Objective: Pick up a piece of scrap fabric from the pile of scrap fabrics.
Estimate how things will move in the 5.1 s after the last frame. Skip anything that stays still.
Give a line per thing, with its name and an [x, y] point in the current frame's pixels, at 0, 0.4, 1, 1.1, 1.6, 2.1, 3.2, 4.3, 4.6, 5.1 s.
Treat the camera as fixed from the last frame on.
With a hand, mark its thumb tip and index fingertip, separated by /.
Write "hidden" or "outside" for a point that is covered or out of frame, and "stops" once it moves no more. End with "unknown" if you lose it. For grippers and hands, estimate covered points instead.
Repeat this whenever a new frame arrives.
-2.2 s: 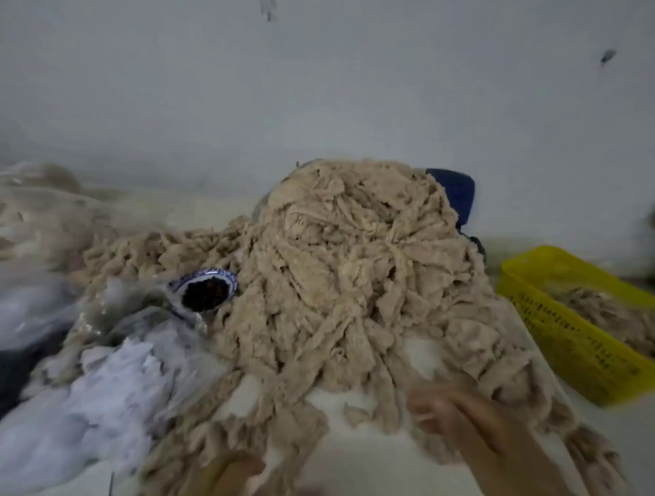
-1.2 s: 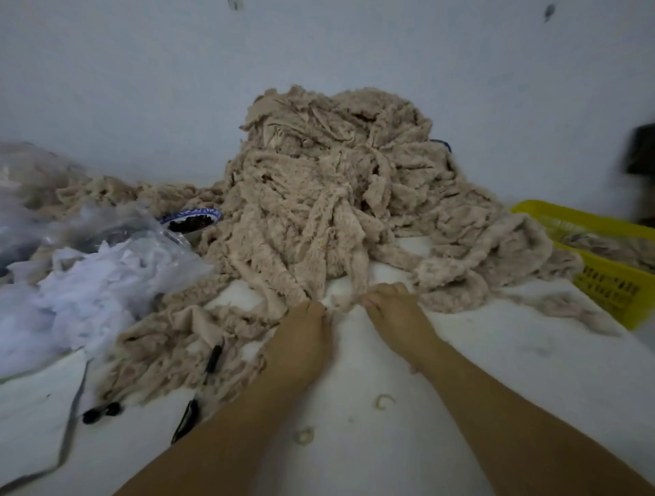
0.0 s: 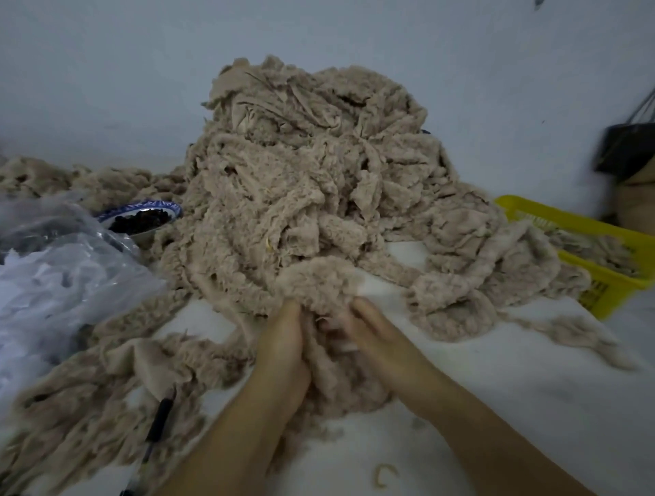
bunch of beige furry fabric pieces: [491, 276] [491, 276] [491, 276] [491, 276] [518, 257] [585, 290] hidden hidden hidden hidden
beige furry fabric piece: [327, 317] [358, 302] [405, 271] [393, 279] [405, 296] [415, 292] [507, 267] stops
beige furry fabric piece: hidden hidden hidden hidden hidden hidden [349, 260] [377, 313] [395, 339] [393, 331]
left hand: [306, 296]/[330, 286] [309, 283]/[322, 286] [395, 293]/[398, 281] [382, 272]/[389, 271] [387, 301]/[366, 306] [392, 252]/[401, 260] [387, 303]/[380, 305] [291, 272]/[306, 269] [418, 313]/[410, 303] [384, 283]/[373, 304]
right hand: [332, 308]/[323, 304] [400, 282]/[391, 285] [456, 261]/[447, 250] [403, 266]/[393, 271] [476, 229]/[466, 235] [493, 230]/[483, 228] [362, 252]/[352, 269] [467, 260]/[435, 257] [426, 259]/[375, 279] [389, 271]/[368, 285]

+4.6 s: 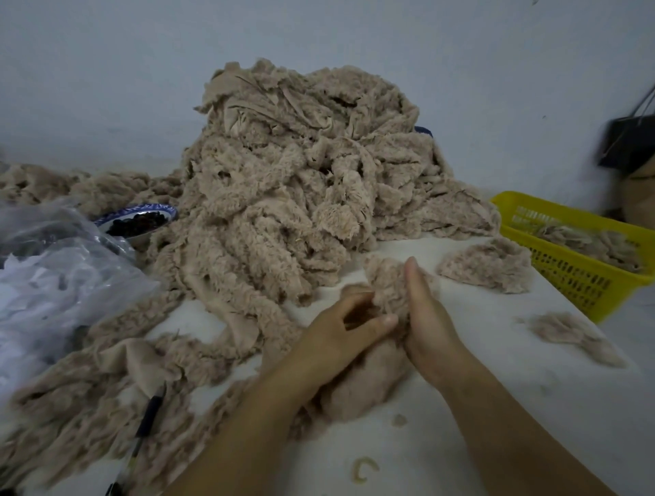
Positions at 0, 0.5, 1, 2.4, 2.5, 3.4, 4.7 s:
beige furry fabric piece: [377, 337] [375, 329] [412, 328] [361, 344] [361, 333] [312, 316] [297, 293]
left hand: [396, 312]/[390, 302] [365, 283]/[357, 304] [261, 267]/[275, 278] [337, 296]/[361, 281] [304, 284]/[342, 275] [294, 273]/[309, 259] [300, 282]/[312, 262]
right hand: [407, 258]/[359, 279] [371, 271]/[351, 284] [445, 259]/[423, 263] [343, 288]/[342, 312] [387, 268]/[366, 289] [331, 328]/[338, 350] [312, 322]/[316, 353]

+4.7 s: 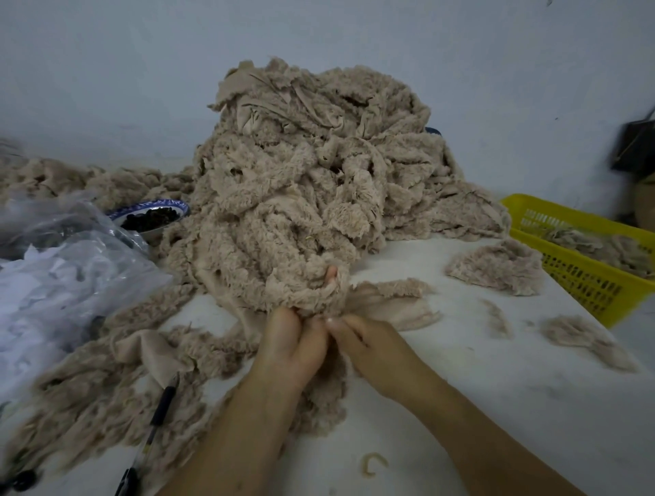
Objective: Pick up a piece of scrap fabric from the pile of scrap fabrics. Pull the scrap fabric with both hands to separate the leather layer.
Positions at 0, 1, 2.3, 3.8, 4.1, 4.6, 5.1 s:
beige furry fabric piece: [309, 288] [355, 300] [507, 268] stops
beige furry fabric piece: hidden hidden [356, 322] [335, 340] [347, 310] [327, 294] [359, 295]
left hand: [312, 279]/[323, 259] [331, 288]/[347, 285] [336, 303]/[335, 311] [314, 273]/[328, 279] [316, 275]/[319, 286] [320, 272]/[337, 277] [321, 278]/[345, 284]
right hand: [323, 318]/[326, 348] [374, 294]/[362, 291] [363, 304]/[369, 323] [328, 329]/[329, 314] [382, 279]/[353, 302] [339, 326]/[347, 318] [409, 269]/[377, 276]

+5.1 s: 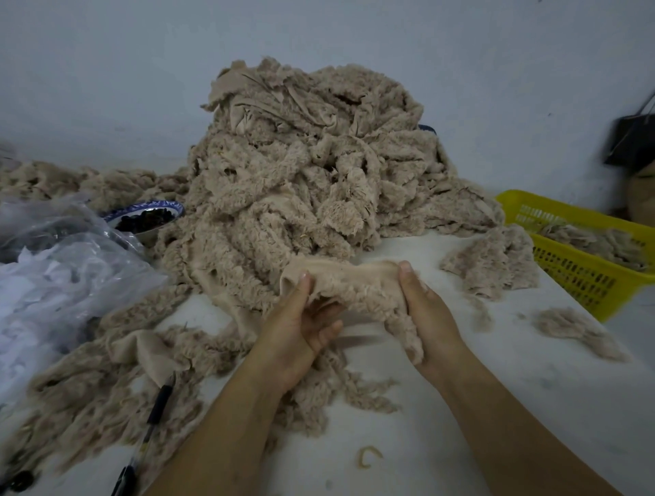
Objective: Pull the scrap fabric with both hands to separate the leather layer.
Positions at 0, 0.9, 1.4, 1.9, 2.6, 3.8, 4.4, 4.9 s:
beige furry fabric piece: [353, 291] [334, 291] [318, 287] [283, 284] [341, 303] [500, 264] stops
beige furry fabric piece: hidden hidden hidden hidden hidden [252, 300] [336, 288] [356, 329]
left hand: [315, 275]/[339, 281] [347, 289]/[360, 289] [329, 279]/[342, 278] [283, 267]/[289, 262] [361, 322]/[367, 309] [299, 286]/[310, 292] [320, 313]/[314, 288] [306, 279]/[318, 290]
right hand: [402, 265]/[371, 273] [388, 265]/[356, 275] [370, 271]/[353, 299] [411, 261]/[410, 291] [356, 298]/[365, 304] [387, 279]/[376, 290] [385, 278]/[390, 290] [370, 306]/[370, 302]

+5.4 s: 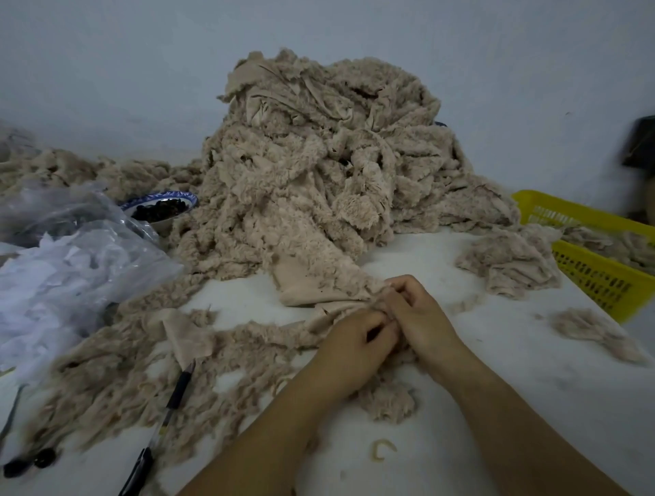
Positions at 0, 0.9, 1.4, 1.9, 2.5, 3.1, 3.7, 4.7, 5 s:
beige furry fabric piece: [353, 302] [374, 296] [366, 301] [361, 297] [355, 308] [361, 316] [358, 310] [350, 314] [371, 323]
left hand: [393, 318]/[389, 336] [308, 261]/[344, 278] [309, 268]/[329, 264] [320, 268]/[338, 271] [354, 279]/[365, 286] [361, 283]/[375, 289] [334, 271]/[361, 279] [326, 262]/[351, 289] [360, 276]/[384, 325]
right hand: [380, 286]/[377, 293] [410, 260]/[384, 277] [410, 260]/[413, 305] [399, 267]/[389, 286] [355, 292]/[381, 315] [383, 271]/[373, 299] [372, 277]/[351, 285] [360, 283]/[359, 306] [385, 278]/[385, 299]

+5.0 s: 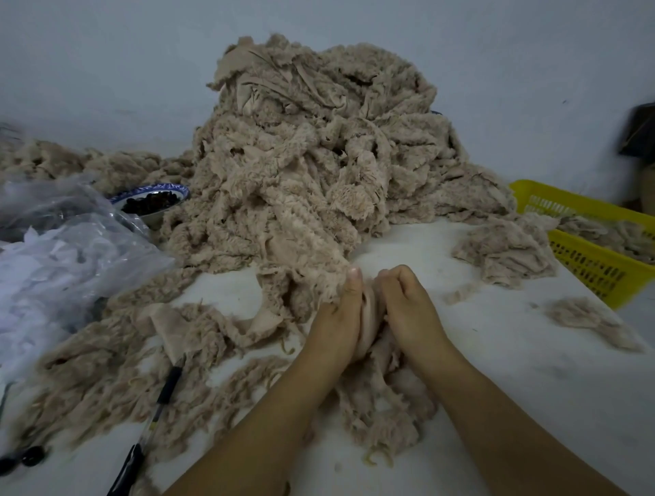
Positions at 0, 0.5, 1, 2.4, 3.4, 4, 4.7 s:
beige furry fabric piece: [366, 315] [369, 308] [350, 333] [389, 266] [497, 249] [512, 256] [512, 256]
long beige furry fabric strip: hidden hidden hidden hidden [292, 242] [358, 275] [406, 301]
left hand: [354, 268]/[379, 317] [326, 266]/[351, 269] [339, 270]/[351, 284] [323, 287]/[324, 269] [280, 260]/[265, 231] [396, 311]/[397, 320] [278, 249]/[296, 280]
right hand: [380, 269]/[380, 291] [405, 257]/[406, 284] [334, 291]/[365, 315] [462, 257]/[453, 258] [414, 252]/[396, 264] [378, 264]/[366, 293] [420, 250]/[396, 252]

